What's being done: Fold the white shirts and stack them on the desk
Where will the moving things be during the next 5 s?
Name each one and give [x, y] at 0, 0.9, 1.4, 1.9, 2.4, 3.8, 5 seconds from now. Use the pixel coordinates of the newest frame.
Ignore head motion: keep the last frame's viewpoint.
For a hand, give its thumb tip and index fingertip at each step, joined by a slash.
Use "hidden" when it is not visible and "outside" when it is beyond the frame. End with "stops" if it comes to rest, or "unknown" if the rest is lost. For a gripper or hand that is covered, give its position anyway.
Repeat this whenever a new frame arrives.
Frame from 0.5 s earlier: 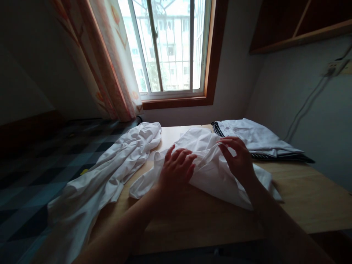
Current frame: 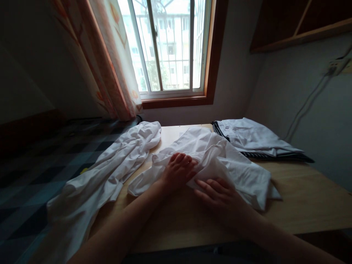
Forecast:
white shirt: [209, 164] [200, 171] [202, 179] [202, 180] [202, 180] stops
left hand: [194, 170]/[196, 166] [179, 151]/[178, 158] [185, 161]/[189, 158] [187, 162]/[192, 162] [191, 166]/[194, 161] [192, 166]/[194, 165] [190, 162]/[192, 162]
right hand: [208, 199]/[194, 195] [234, 147]/[226, 147] [194, 160]/[184, 152] [196, 157]/[196, 160] [195, 157]/[197, 160] [195, 167]/[189, 162] [194, 164]/[194, 166]

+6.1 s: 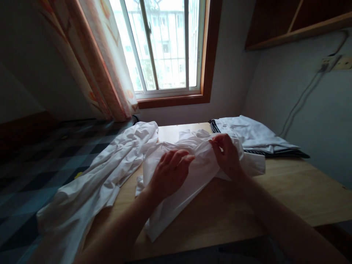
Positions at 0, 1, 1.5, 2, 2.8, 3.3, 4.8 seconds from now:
white shirt: [197, 169] [200, 180] [199, 181] [200, 179] [198, 179] [199, 179] [201, 175]
left hand: [185, 163]/[193, 157] [193, 170]/[196, 170] [192, 168]/[191, 173] [189, 166]/[191, 165] [190, 164]/[190, 163] [188, 163]/[189, 165] [182, 165]/[186, 165]
right hand: [212, 142]/[214, 143] [209, 142]/[212, 144] [193, 164]/[190, 150] [196, 161]/[197, 161] [194, 160]/[196, 162] [192, 164]/[192, 163] unknown

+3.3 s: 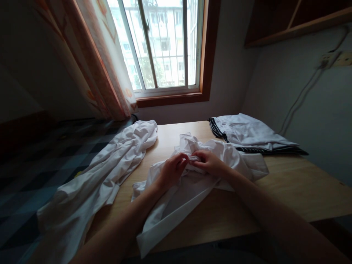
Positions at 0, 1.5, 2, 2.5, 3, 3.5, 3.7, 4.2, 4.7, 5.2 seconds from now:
white shirt: [198, 177] [200, 173] [200, 175] [200, 175] [195, 181] [196, 180] [196, 180] [194, 175] [192, 169] [193, 167]
left hand: [187, 161]/[188, 164] [181, 163]/[185, 164] [181, 164]/[186, 163] [181, 163]/[186, 164] [182, 162]/[188, 160] [184, 161]/[188, 161] [185, 161]/[187, 161] [183, 157]/[183, 155] [166, 146]/[165, 148] [162, 144]/[161, 145]

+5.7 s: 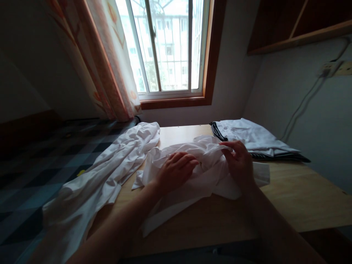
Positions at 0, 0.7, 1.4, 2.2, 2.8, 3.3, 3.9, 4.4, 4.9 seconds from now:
white shirt: [201, 175] [201, 175] [200, 183] [196, 187] [195, 188] [195, 189] [194, 190] [194, 190] [190, 163]
left hand: [190, 165]/[196, 164] [195, 165]/[196, 163] [196, 165]/[195, 167] [194, 162]/[195, 161] [195, 162]/[195, 160] [195, 162]/[194, 161] [191, 163]/[194, 163] [190, 162]/[189, 165] [158, 142]/[158, 146]
right hand: [223, 148]/[220, 145] [218, 155]/[214, 151] [215, 142]/[212, 135] [200, 157]/[198, 160] [201, 158]/[201, 161] [196, 163]/[196, 163] [196, 165]/[192, 164] [196, 162]/[197, 165] [239, 131]/[237, 138]

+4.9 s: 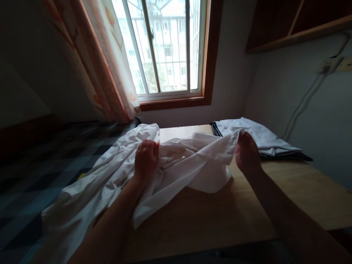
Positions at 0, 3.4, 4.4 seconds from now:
white shirt: [190, 165] [210, 180] [211, 196]
left hand: [157, 144]/[157, 147] [139, 133]/[136, 136] unknown
right hand: [239, 132]/[237, 138] [284, 113]/[292, 126] [237, 146]/[235, 145]

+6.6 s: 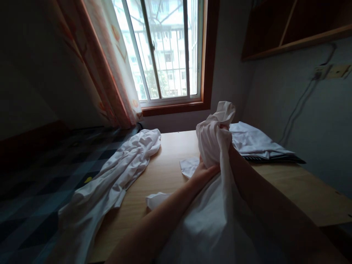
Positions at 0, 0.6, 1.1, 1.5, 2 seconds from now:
white shirt: [215, 187] [164, 178] [132, 172] [111, 169] [111, 169]

